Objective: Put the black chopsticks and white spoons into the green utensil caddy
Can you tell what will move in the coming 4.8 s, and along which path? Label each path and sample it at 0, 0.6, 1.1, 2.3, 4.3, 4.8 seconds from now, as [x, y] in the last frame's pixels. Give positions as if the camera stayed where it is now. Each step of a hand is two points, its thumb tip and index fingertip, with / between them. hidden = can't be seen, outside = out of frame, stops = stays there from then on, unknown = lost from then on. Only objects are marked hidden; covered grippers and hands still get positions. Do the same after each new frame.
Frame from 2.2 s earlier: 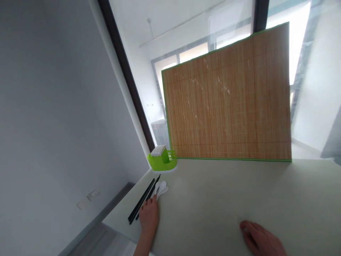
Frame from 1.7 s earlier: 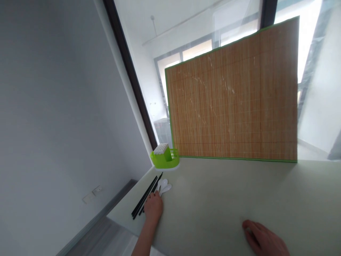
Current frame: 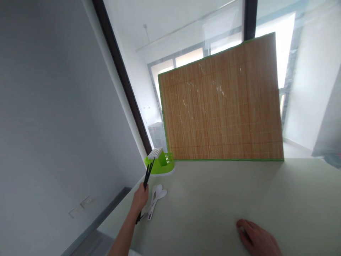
bunch of black chopsticks: [144, 189] [231, 209] [234, 218] [242, 232] [237, 222] [237, 222]
bunch of white spoons: [155, 200] [155, 200] [155, 200] [155, 200] [231, 213] [272, 231]
left hand: [149, 187]/[149, 188] [236, 204]/[237, 209] [235, 205]/[238, 214] [245, 220]/[241, 205] [229, 224]/[231, 219] outside/[271, 240]
right hand: [242, 229]/[238, 227] [249, 222]/[245, 208] [247, 224]/[241, 210] [248, 252]/[245, 237] [249, 230]/[258, 212] [270, 224]/[270, 211]

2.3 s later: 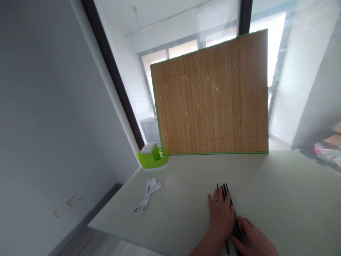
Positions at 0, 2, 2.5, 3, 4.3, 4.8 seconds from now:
bunch of black chopsticks: [231, 217] [226, 209] stops
bunch of white spoons: [148, 194] [222, 201] [255, 214] [245, 212] [239, 208] [239, 208]
left hand: [233, 206]/[230, 194] [219, 211]/[221, 206] [265, 248]/[255, 221] [261, 246]/[254, 227] [153, 152]/[143, 147] [156, 151]/[147, 147]
right hand: [235, 233]/[233, 221] [237, 215]/[245, 199] [254, 208]/[254, 197] [246, 205]/[248, 194] [252, 193]/[250, 191] [249, 191]/[248, 191]

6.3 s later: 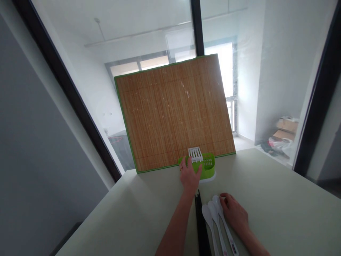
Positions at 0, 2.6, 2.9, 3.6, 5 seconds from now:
left hand: [199, 166]/[191, 158] [187, 229]/[190, 217] [184, 223]/[187, 216] [185, 204]/[188, 199] unknown
right hand: [222, 198]/[221, 198] [188, 197]/[189, 199] unknown

